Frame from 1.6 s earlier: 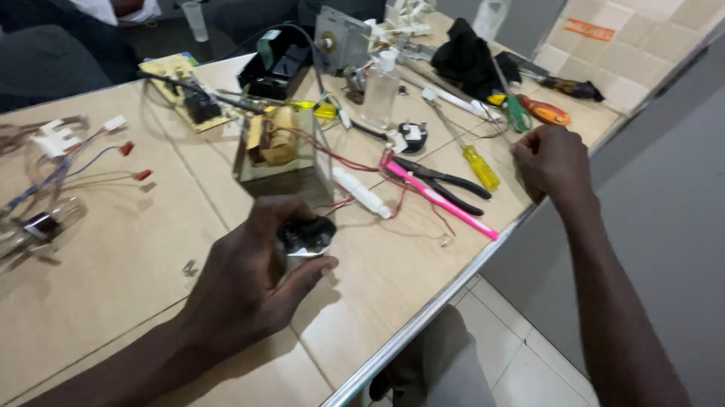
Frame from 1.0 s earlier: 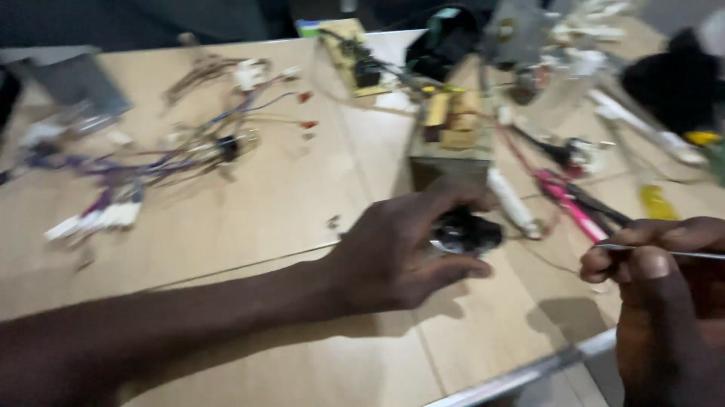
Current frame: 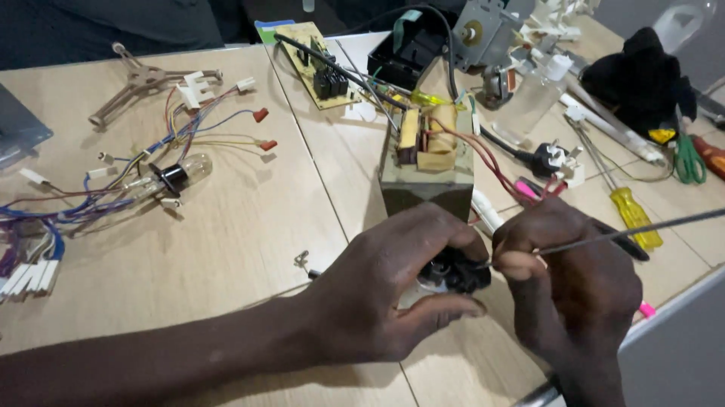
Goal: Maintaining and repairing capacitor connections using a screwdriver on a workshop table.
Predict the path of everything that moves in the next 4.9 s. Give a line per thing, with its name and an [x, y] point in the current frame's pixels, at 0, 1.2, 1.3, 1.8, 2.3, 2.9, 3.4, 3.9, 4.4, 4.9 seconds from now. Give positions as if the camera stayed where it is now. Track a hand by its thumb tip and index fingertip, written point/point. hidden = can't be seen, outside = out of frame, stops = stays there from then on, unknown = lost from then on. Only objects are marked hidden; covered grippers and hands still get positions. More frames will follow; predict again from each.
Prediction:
silver oval capacitor: [436, 283] [441, 275] [442, 275] [447, 284] [449, 285] [449, 289] [447, 280] [450, 286] stops
thin metal screwdriver shaft: [612, 236] [580, 233] [579, 244] [594, 259] [579, 233] [568, 181] [595, 224] [610, 218] [636, 212] [664, 206]
small black cloth piece: [464, 272] [469, 274] [469, 273] [469, 273] [470, 274] [459, 273] [455, 262] [461, 268] [466, 277] [481, 273]
left hand: [483, 307]/[475, 254] [476, 321]/[463, 243] [478, 322]/[463, 244] [472, 328]/[467, 275] [471, 330]/[470, 273] [470, 331]/[457, 283] [468, 326]/[467, 268] [466, 329]/[484, 270] [468, 335]/[461, 288] [475, 336]/[463, 286]
right hand: [513, 249]/[504, 259] [503, 264]/[508, 270] [500, 271]/[506, 277] [494, 279]/[495, 270] [515, 245]/[529, 235] [485, 257]/[492, 233] [501, 262]/[499, 264] [506, 266]/[507, 279] [503, 290]/[500, 287] [587, 248]/[603, 230]

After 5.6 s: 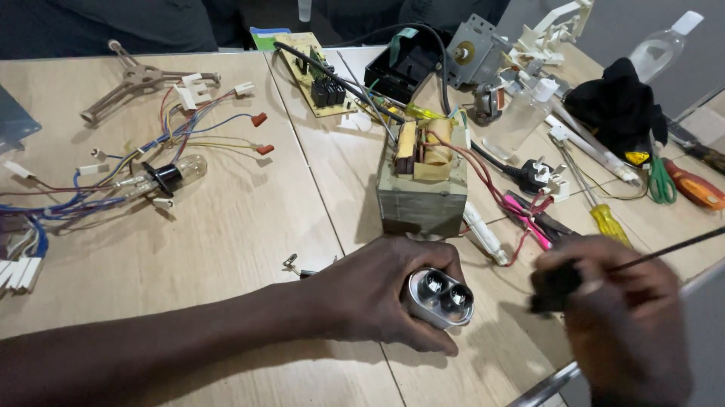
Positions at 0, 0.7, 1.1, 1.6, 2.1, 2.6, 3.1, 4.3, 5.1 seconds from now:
silver oval capacitor: [437, 298] [446, 286] [450, 287] [450, 288] [449, 289] [448, 289] stops
thin metal screwdriver shaft: [646, 258] [613, 305] [626, 301] [648, 295] [613, 293] [606, 291] [597, 285] [590, 271] [609, 311]
small black cloth piece: [554, 286] [506, 290] [463, 274] [478, 279] [473, 280] [467, 279] [466, 282] [470, 291] [463, 289]
left hand: [458, 354]/[449, 302] [438, 325]/[490, 274] [460, 325]/[464, 247] [464, 321]/[466, 277] [464, 325]/[469, 265] [460, 327]/[463, 255] [459, 325]/[458, 257] [461, 332]/[479, 264] [455, 328]/[481, 271]
right hand: [579, 275]/[552, 264] [522, 285]/[530, 280] [470, 283]/[479, 271] [665, 306]/[587, 284] [566, 287]/[528, 280] [559, 281]/[518, 275] [551, 278]/[514, 284] [505, 274]/[489, 276] [508, 295]/[482, 288]

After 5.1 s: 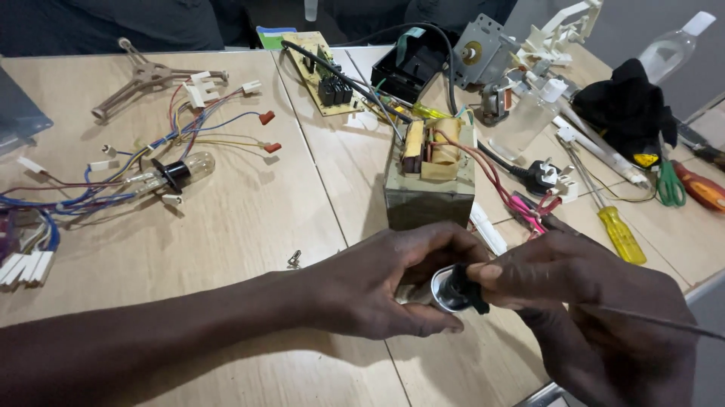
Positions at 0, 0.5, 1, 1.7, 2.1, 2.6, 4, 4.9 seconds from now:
silver oval capacitor: [449, 291] [457, 294] [456, 291] [464, 292] [469, 296] [468, 298] [468, 304] [475, 316]
thin metal screwdriver shaft: [617, 312] [655, 245] [641, 262] [620, 286] [621, 271] [595, 283] [588, 212] [597, 221]
small black cloth piece: [469, 288] [477, 288] [473, 285] [479, 286] [483, 288] [484, 291] [486, 287] [493, 288]
left hand: [460, 327]/[486, 271] [462, 327]/[490, 261] [459, 325]/[477, 258] [457, 313]/[478, 280] [460, 315]/[478, 277] [456, 312]/[486, 269] [451, 317]/[480, 274] [488, 354]/[482, 287]
right hand: [514, 295]/[488, 288] [534, 281]/[502, 276] [504, 272]/[487, 281] [521, 283]/[479, 272] [520, 273]/[502, 279] [533, 285]/[510, 275] [508, 248]/[501, 245] [524, 259]/[518, 259]

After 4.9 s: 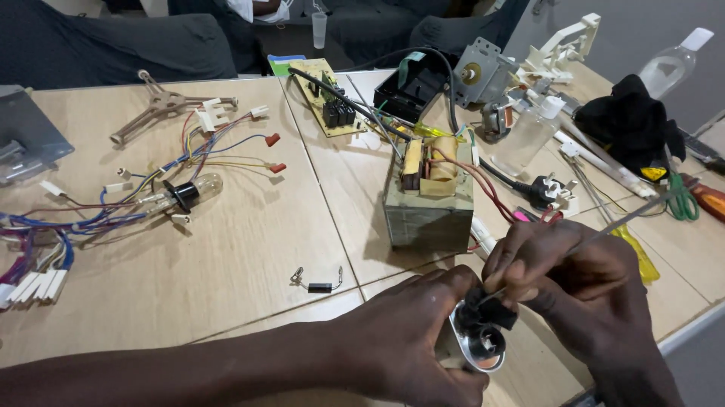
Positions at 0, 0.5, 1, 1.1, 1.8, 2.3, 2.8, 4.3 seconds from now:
thin metal screwdriver shaft: [589, 240] [605, 258] [600, 264] [601, 263] [645, 278] [602, 288] [618, 303] [613, 303]
left hand: [486, 378]/[482, 308] [476, 382]/[469, 323] [474, 383]/[464, 319] [474, 386]/[464, 320] [473, 381]/[468, 321] [474, 381]/[467, 321] [477, 380]/[476, 317] [477, 383]/[485, 305]
right hand: [518, 279]/[513, 279] [514, 294]/[512, 289] [525, 284]/[529, 275] [527, 283]/[530, 271] [529, 300]/[515, 299] [518, 283]/[522, 277] [548, 292]/[554, 285] [578, 301]/[587, 286]

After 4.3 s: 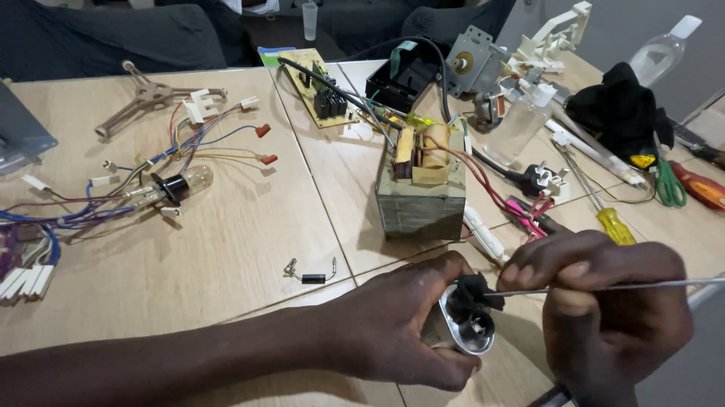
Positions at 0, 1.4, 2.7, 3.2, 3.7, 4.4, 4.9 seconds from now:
silver oval capacitor: [462, 321] [462, 320] [462, 318] [455, 315] [449, 317] [443, 311] [446, 311]
thin metal screwdriver shaft: [606, 287] [607, 282] [644, 257] [635, 250] [648, 216] [629, 216] [622, 218]
small black cloth piece: [475, 295] [477, 288] [539, 257] [482, 293] stops
left hand: [473, 370]/[480, 294] [465, 369]/[459, 306] [458, 374]/[474, 316] [452, 368]/[481, 315] [448, 365]/[475, 323] [476, 369]/[451, 289] [484, 346]/[450, 281]
right hand: [572, 286]/[580, 272] [558, 282]/[566, 270] [622, 255]/[634, 244] [560, 249]/[570, 240] [594, 262]/[545, 257] [577, 260]/[534, 261] [573, 260]/[530, 264]

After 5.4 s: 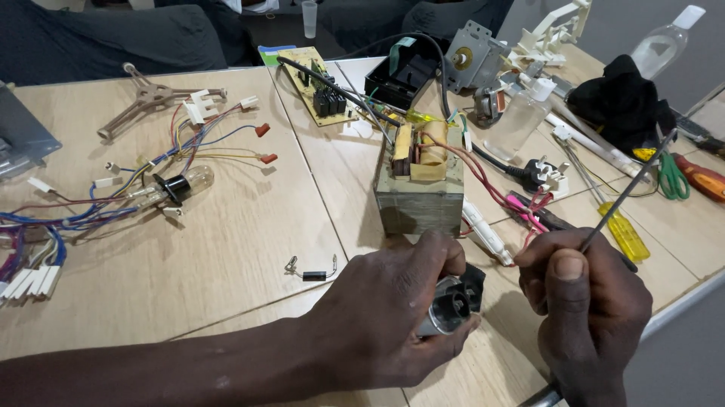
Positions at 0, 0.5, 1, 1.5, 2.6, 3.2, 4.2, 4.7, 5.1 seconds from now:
silver oval capacitor: [444, 308] [442, 298] [433, 279] [427, 276] [432, 291] [432, 310] hidden hidden hidden
thin metal screwdriver shaft: [614, 208] [593, 217] [501, 255] [544, 246] [553, 265] [519, 314] [474, 243] [641, 265] [616, 263]
small black cloth piece: [473, 284] [473, 284] [473, 284] [473, 284] [503, 321] [507, 390] [430, 305] [444, 327] [419, 329]
left hand: [476, 328]/[455, 274] [475, 319]/[448, 264] [467, 309]/[443, 253] [457, 304]/[437, 252] [479, 315]/[461, 247] [466, 322]/[457, 313] [436, 299]/[423, 255] [444, 316]/[444, 275] [443, 318]/[442, 277]
right hand: [567, 250]/[524, 257] [552, 254]/[508, 250] [493, 255]/[471, 265] [515, 262]/[506, 261] [512, 301]/[521, 284] [491, 349]/[496, 348] [448, 271]/[454, 235] [631, 266]/[553, 269] [523, 276]/[487, 277]

